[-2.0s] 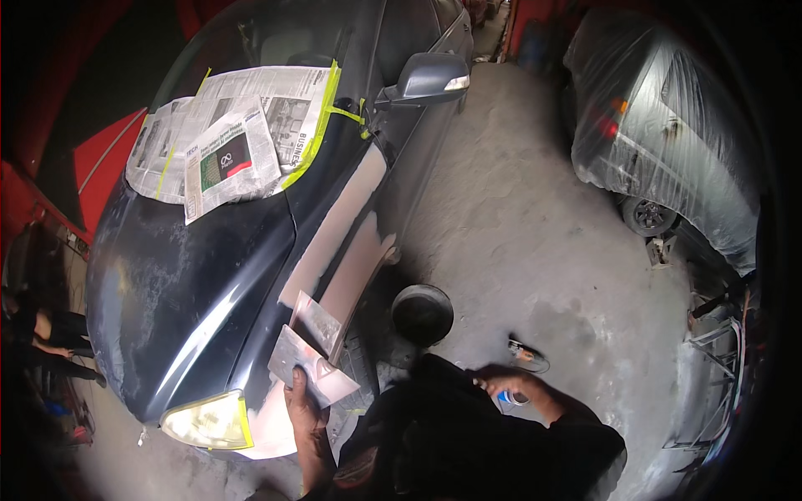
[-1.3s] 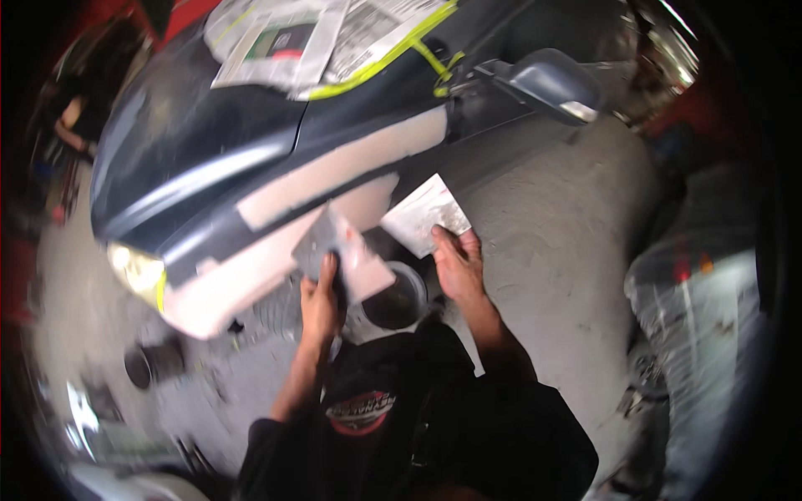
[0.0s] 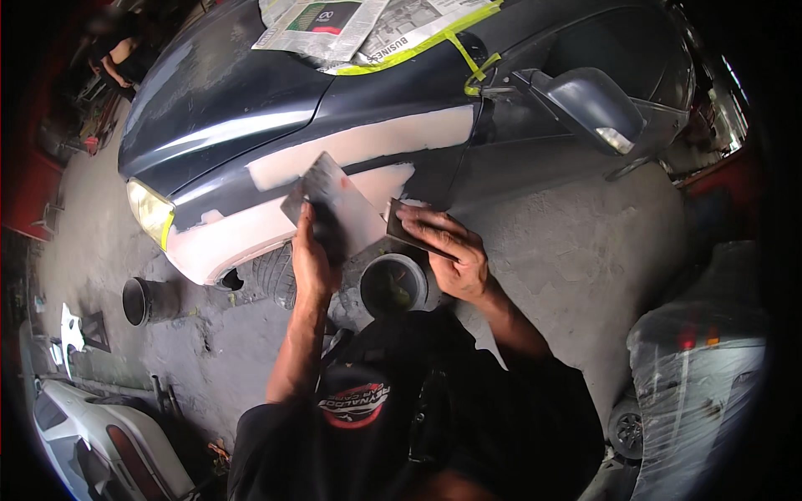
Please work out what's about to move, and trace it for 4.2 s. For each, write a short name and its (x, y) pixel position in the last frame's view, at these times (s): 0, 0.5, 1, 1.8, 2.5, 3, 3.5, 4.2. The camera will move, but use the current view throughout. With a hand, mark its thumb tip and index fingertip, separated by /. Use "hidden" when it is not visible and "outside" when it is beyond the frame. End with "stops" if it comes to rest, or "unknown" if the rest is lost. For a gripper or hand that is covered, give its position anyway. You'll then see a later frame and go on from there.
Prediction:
metal mixing plate with pink filler and red hardener: (333, 207) (339, 217) (284, 237) (292, 391) stops
square metal filler spreader: (414, 225) (428, 222) (395, 268) (424, 140) (427, 138) (430, 156) (426, 136) (430, 137)
left hand: (309, 206)/(328, 194) (324, 219)/(334, 204) (278, 238)/(293, 241) (293, 392)/(298, 402) (292, 385)/(295, 397) (296, 388)/(294, 396) (296, 389)/(296, 402) (296, 390)/(295, 404)
right hand: (422, 252)/(399, 233) (440, 244)/(412, 222) (403, 276)/(385, 262) (418, 158)/(405, 133) (419, 161)/(408, 128) (420, 184)/(412, 149) (418, 161)/(409, 126) (413, 159)/(411, 128)

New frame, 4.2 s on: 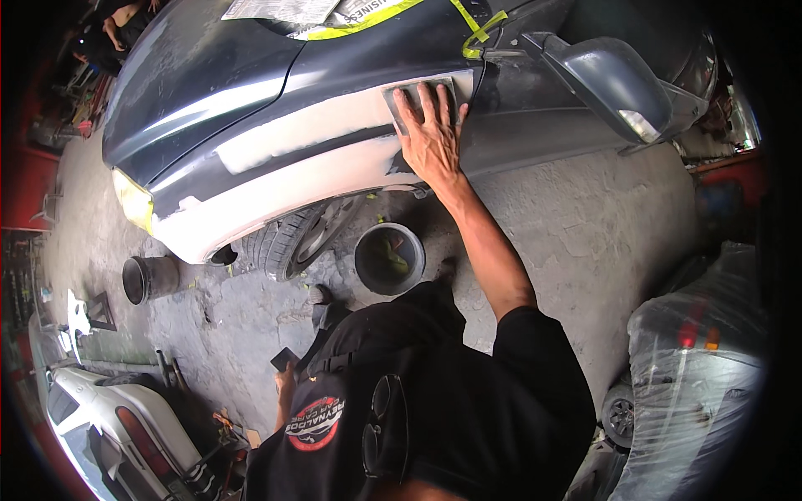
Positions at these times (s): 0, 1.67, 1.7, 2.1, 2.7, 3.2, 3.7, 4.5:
metal mixing plate with pink filler and red hardener: (284, 359) (276, 363) (277, 364) (272, 373) stops
square metal filler spreader: (420, 104) (446, 96) (445, 96) (434, 124) (453, 96) (454, 108) (444, 99) (445, 109)
left hand: (291, 362)/(291, 375) (283, 364)/(279, 376) (283, 364)/(279, 377) (278, 373)/(277, 387) (279, 368)/(276, 382) (284, 392)/(273, 399) (286, 395)/(278, 400) (282, 373)/(283, 386)
right hand: (401, 128)/(396, 94) (423, 121)/(424, 87) (423, 122)/(424, 88) (409, 147)/(413, 117) (428, 118)/(433, 87) (432, 130)/(435, 99) (420, 121)/(423, 89) (420, 133)/(424, 100)

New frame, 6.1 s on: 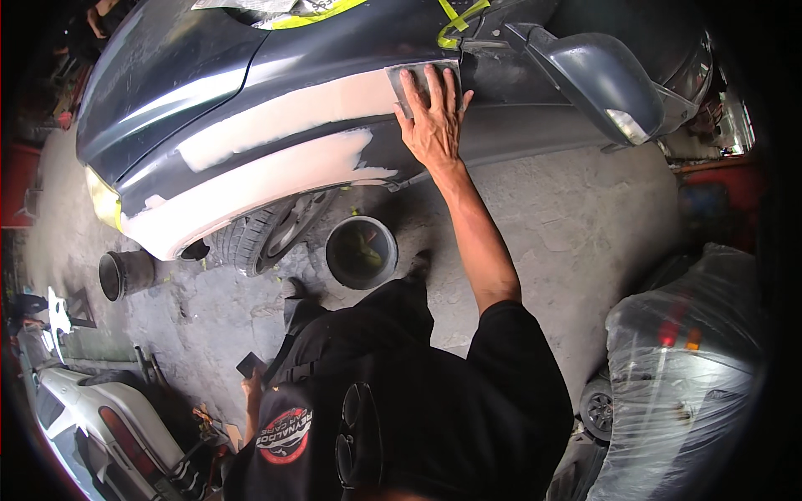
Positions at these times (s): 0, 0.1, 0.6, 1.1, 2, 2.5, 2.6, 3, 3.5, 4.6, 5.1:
metal mixing plate with pink filler and red hardener: (251, 366) (251, 368) (250, 364) (256, 259) (246, 187) (271, 192) (231, 214) (243, 204) (213, 245) (230, 345) (280, 203)
square metal filler spreader: (424, 86) (422, 88) (410, 135) (401, 168) (334, 248) (304, 204) (320, 163) (326, 173) (413, 169) (427, 127) (359, 211)
left hand: (256, 367)/(259, 377) (255, 369)/(259, 379) (254, 365)/(259, 377) (243, 262)/(259, 247) (225, 188)/(264, 210) (255, 192)/(271, 174) (213, 211)/(229, 189) (241, 211)/(249, 204) (201, 245)/(212, 239) (223, 339)/(227, 342) (264, 202)/(278, 189)
right hand: (397, 110)/(401, 77) (396, 113)/(399, 79) (387, 155)/(393, 126) (406, 169)/(408, 164) (355, 249)/(322, 248) (335, 219)/(286, 221) (362, 180)/(309, 174) (342, 213)/(305, 188) (410, 195)/(392, 171) (418, 151)/(427, 120) (390, 229)/(349, 217)

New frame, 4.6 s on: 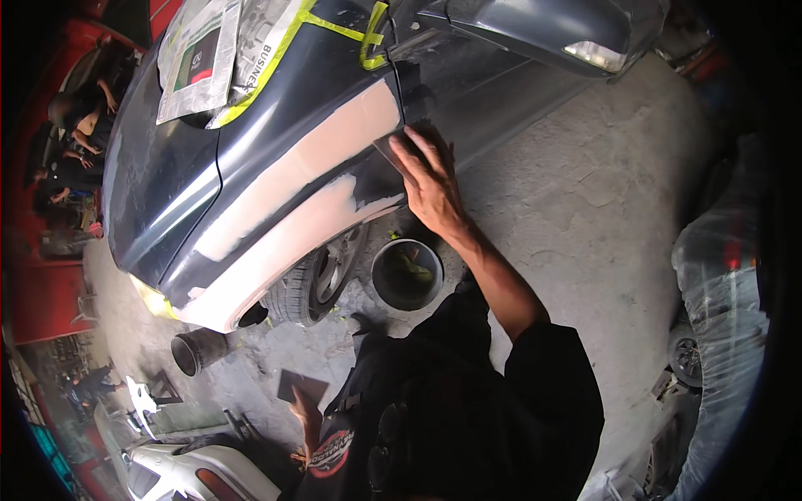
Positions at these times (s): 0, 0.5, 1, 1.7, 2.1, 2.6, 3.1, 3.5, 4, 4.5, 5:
metal mixing plate with pink filler and red hardener: (302, 390) (289, 268) (291, 262) (313, 324) (316, 332) (319, 332) (319, 334) (318, 332) (312, 334) (317, 335) (319, 333)
square metal filler spreader: (399, 148) (362, 253) (352, 285) (377, 126) (368, 110) (382, 146) (374, 128) (367, 112) (387, 152) (371, 114) (373, 120)
left hand: (294, 386)/(300, 387) (274, 273)/(285, 255) (277, 245)/(296, 242) (294, 319)/(308, 311) (298, 329)/(309, 317) stops
right hand: (402, 174)/(394, 143) (397, 260)/(352, 262) (374, 302)/(340, 303) (394, 142)/(373, 111) (382, 132)/(364, 98) (386, 173)/(379, 132) unknown

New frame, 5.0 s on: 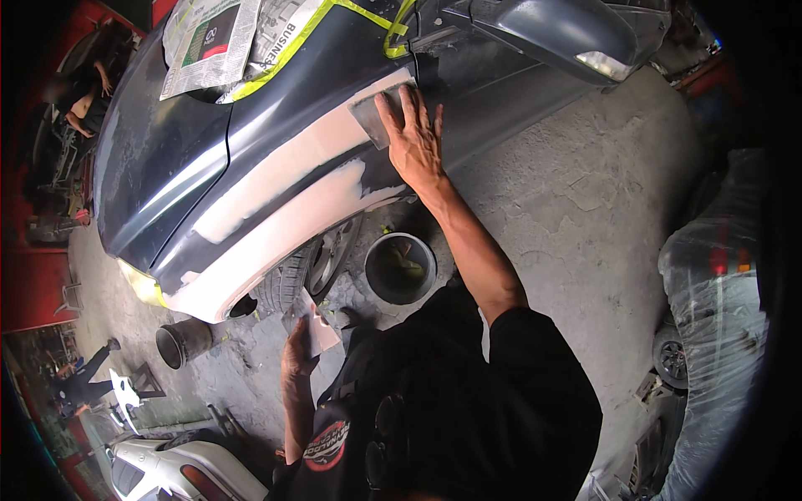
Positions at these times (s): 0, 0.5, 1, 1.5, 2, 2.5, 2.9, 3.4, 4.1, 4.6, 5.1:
metal mixing plate with pink filler and red hardener: (316, 324) (314, 323) (346, 247) (290, 271) (300, 297) (303, 296) (305, 297) (307, 298) stops
square metal filler spreader: (383, 111) (392, 148) (387, 224) (394, 121) (380, 99) (390, 130) (393, 148) (381, 99) (405, 168) (434, 120) (417, 107)
left hand: (299, 320)/(312, 311) (299, 319)/(312, 310) (331, 242)/(349, 232) (274, 270)/(289, 254) (287, 295)/(296, 277) (286, 294)/(297, 278) (290, 296)/(301, 280) (290, 297)/(303, 282) (293, 294)/(304, 279) (296, 295)/(310, 283) (294, 302)/(308, 292)
right hand: (395, 129)/(381, 97) (404, 165)/(391, 132) (395, 245)/(372, 215) (414, 142)/(392, 108) (392, 115)/(376, 85) (399, 142)/(384, 117) (403, 162)/(389, 138) (394, 114)/(379, 85) (419, 183)/(417, 153) (429, 134)/(437, 112) (415, 122)/(411, 98)

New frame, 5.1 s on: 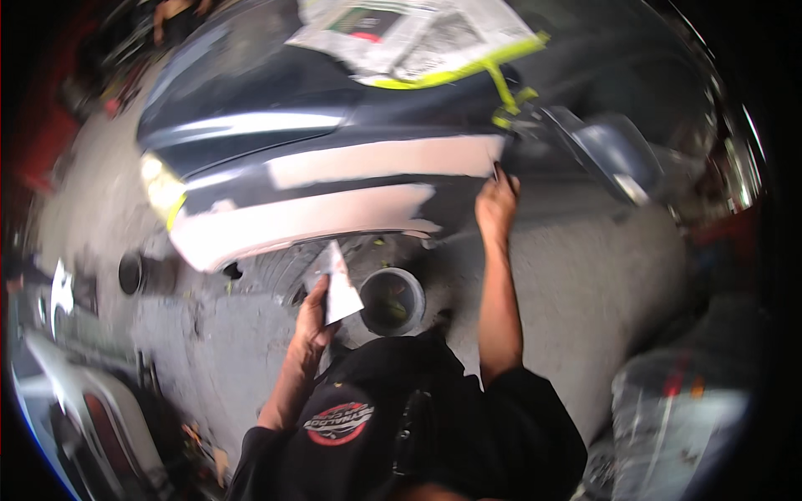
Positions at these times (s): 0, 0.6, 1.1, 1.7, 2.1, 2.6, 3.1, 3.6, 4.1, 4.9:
metal mixing plate with pink filler and red hardener: (338, 284) (254, 266) (218, 263) (192, 277) (156, 288) (172, 300) (165, 297) (152, 292) (153, 312) (191, 366)
square metal filler spreader: (497, 173) (293, 237) (253, 283) (228, 308) (269, 297) (208, 262) (167, 293) (188, 314) (165, 305) hidden
left hand: (321, 278)/(336, 276) (241, 262)/(258, 256) (206, 261)/(233, 285) (193, 282)/(209, 261) (146, 293)/(153, 270) (165, 306)/(177, 301) (158, 294)/(171, 287) (141, 292)/(166, 301) (146, 312)/(153, 302) (185, 365)/(190, 363)
right hand: (491, 183)/(496, 164) (308, 247)/(279, 232) (272, 305)/(238, 296) (268, 321)/(213, 330) (273, 285)/(263, 276) (211, 285)/(215, 269) (176, 293)/(158, 283) (204, 317)/(185, 322) (184, 310)/(158, 305) (254, 309)/(235, 296)

